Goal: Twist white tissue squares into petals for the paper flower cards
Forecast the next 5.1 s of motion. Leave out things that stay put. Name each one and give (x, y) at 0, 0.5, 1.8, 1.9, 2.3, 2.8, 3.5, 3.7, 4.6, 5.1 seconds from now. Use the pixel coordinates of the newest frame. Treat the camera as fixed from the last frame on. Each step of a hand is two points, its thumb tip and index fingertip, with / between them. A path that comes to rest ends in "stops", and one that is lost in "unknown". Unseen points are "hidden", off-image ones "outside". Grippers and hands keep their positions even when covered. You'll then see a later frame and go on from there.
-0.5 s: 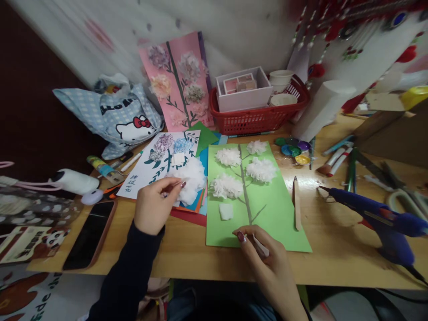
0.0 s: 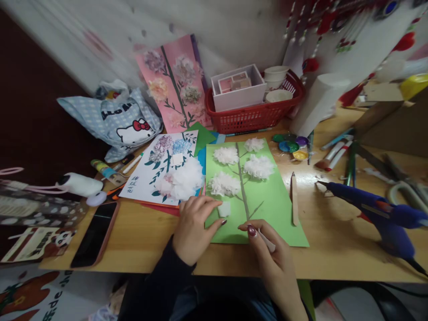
bunch of white tissue squares: (267, 243) (264, 241) (273, 244) (266, 243) (274, 243) (273, 243) (279, 254) (270, 259) (267, 253) (263, 249)
white tissue square: (224, 210) (224, 206) (242, 235) (240, 233) (245, 238) (246, 233) (239, 230) (240, 234) (243, 239) (244, 231)
left hand: (220, 217)/(224, 205) (220, 209)/(220, 205) (239, 226)/(234, 216) (238, 222)/(233, 215) (244, 229)/(242, 224) (252, 241)/(233, 239) (248, 238)/(228, 238) (251, 246)/(230, 243) (241, 232)/(238, 241) (235, 233)/(244, 234)
right hand: (249, 225)/(242, 234) (243, 228)/(241, 237) (252, 227)/(246, 239) (248, 229)/(244, 239) (252, 226)/(250, 242) (250, 227)/(250, 244) (259, 238)/(257, 257) (250, 243)/(248, 266) (246, 238)/(244, 266) (243, 236)/(227, 242)

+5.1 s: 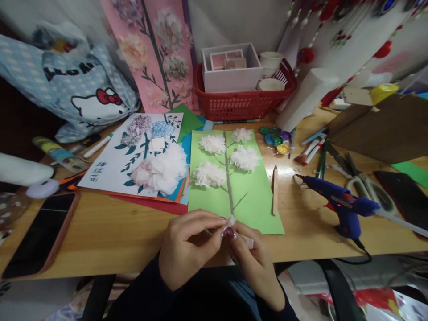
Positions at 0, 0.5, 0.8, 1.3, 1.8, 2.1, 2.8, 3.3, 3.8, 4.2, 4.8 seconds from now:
bunch of white tissue squares: (247, 241) (246, 241) (248, 240) (246, 239) (248, 237) (250, 234) (257, 231) (262, 221) (250, 216) (251, 221) (252, 219)
white tissue square: (229, 224) (226, 222) (221, 220) (221, 227) (188, 192) (154, 171) hidden hidden hidden hidden hidden
left hand: (221, 226)/(230, 227) (215, 227)/(224, 228) (212, 216)/(211, 217) (215, 222)/(213, 228) (182, 189)/(183, 191) (140, 170)/(142, 164) (237, 225)/(238, 225) (258, 233)/(263, 233) (232, 217)/(245, 208) (244, 226)/(245, 225) (239, 219)/(248, 221)
right hand: (228, 229)/(211, 235) (227, 228)/(211, 235) (229, 226)/(214, 239) (228, 228)/(220, 245) (228, 226)/(215, 237) (234, 220)/(219, 230) (278, 205)/(239, 203) (276, 201)/(253, 207) (256, 205)/(242, 201) (261, 203)/(241, 202) (263, 200)/(239, 197)

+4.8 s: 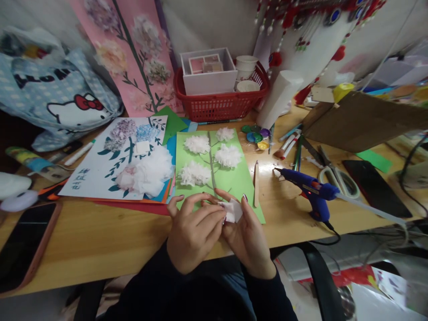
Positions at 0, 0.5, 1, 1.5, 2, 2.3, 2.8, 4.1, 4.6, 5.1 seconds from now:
bunch of white tissue squares: (232, 211) (233, 213) (232, 212) (230, 212) (234, 210) (233, 214) (240, 220) (235, 233) stops
white tissue square: hidden hidden hidden hidden (217, 208) (198, 196) (215, 215) (214, 227) stops
left hand: (221, 213)/(229, 214) (222, 214)/(230, 217) (221, 213)/(229, 216) (214, 207)/(223, 207) (203, 202)/(206, 203) (193, 193)/(193, 200) (221, 220)/(212, 216) (227, 251)/(204, 240) (224, 247)/(204, 238) (226, 252)/(204, 236)
right hand: (241, 193)/(220, 192) (241, 192)/(221, 192) (240, 193)/(219, 192) (236, 198)/(219, 193) (221, 215)/(218, 195) (228, 219)/(221, 202) (221, 212)/(222, 220) (213, 229)/(214, 240) stops

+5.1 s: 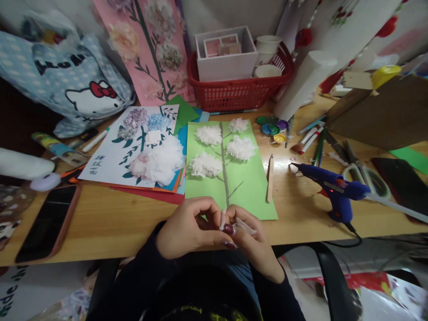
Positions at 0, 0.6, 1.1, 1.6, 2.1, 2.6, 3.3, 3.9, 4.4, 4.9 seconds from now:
bunch of white tissue squares: (245, 226) (250, 223) (251, 224) (251, 223) (249, 221) (250, 222) (249, 220) (254, 217) (251, 220) (248, 222)
white tissue square: (223, 219) (225, 212) (223, 211) (219, 211) (220, 209) (219, 208) (217, 207) (225, 213) (225, 215) (225, 219)
left hand: (238, 245)/(215, 228) (214, 211)/(224, 214) (213, 208)/(218, 210) (194, 188)/(192, 193) (176, 186)/(181, 178) (214, 200)/(218, 204) (153, 160)/(156, 160) (222, 211)/(229, 206) (223, 217)/(215, 223) (226, 224)/(215, 230)
right hand: (225, 223)/(225, 231) (228, 214)/(227, 221) (227, 213)/(225, 220) (227, 214)/(227, 221) (227, 211)/(225, 218) (226, 211)/(224, 217) (226, 210)/(226, 218) (237, 204)/(228, 212) (233, 210)/(225, 219) (226, 216)/(224, 223)

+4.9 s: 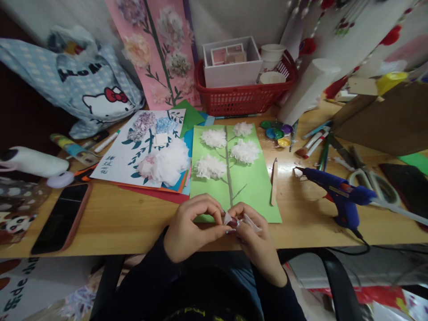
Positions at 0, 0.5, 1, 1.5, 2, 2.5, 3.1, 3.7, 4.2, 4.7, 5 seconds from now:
bunch of white tissue squares: (251, 223) (252, 222) (251, 223) (253, 225) (250, 225) (250, 225) (249, 229) stops
white tissue square: (229, 219) (229, 221) (229, 222) (230, 225) (228, 224) (228, 227) (229, 233) stops
left hand: (229, 224)/(219, 230) (229, 226)/(219, 232) (232, 229)/(219, 233) (233, 234)/(220, 235) (233, 235)/(220, 236) (232, 236)/(220, 238) (232, 242)/(221, 242) (233, 243)/(219, 243) (226, 231)/(223, 241) (221, 231)/(225, 243) (220, 233)/(225, 242)
right hand: (230, 216)/(228, 224) (232, 217)/(231, 225) (230, 218)/(231, 227) (234, 220)/(232, 229) (229, 222)/(231, 232) (230, 224)/(231, 234) (229, 227)/(231, 239) (225, 231)/(231, 242) (226, 229)/(235, 239) stops

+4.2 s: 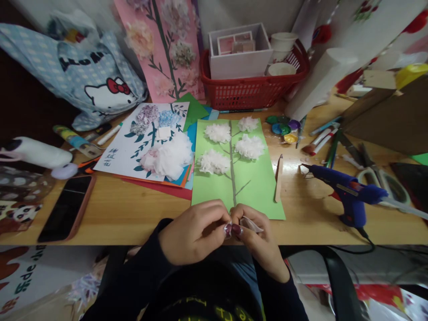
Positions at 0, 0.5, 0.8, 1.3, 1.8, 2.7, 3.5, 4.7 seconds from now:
bunch of white tissue squares: (251, 225) (251, 224) (251, 224) (251, 224) (250, 224) (253, 223) (249, 221) (258, 210)
white tissue square: (231, 230) (230, 230) (230, 230) (230, 230) (226, 226) (222, 222) (216, 202) hidden
left hand: (229, 226)/(227, 236) (224, 225)/(228, 237) (223, 228)/(229, 237) (225, 228)/(227, 237) (223, 218)/(221, 231) (210, 209)/(207, 222) (211, 199)/(209, 205) (243, 205)/(252, 210)
right hand: (230, 224)/(238, 234) (230, 224)/(238, 234) (231, 224)/(239, 234) (232, 222)/(237, 234) (228, 222)/(232, 231) (232, 221)/(233, 230) (228, 212)/(228, 225) (264, 187)/(241, 187)

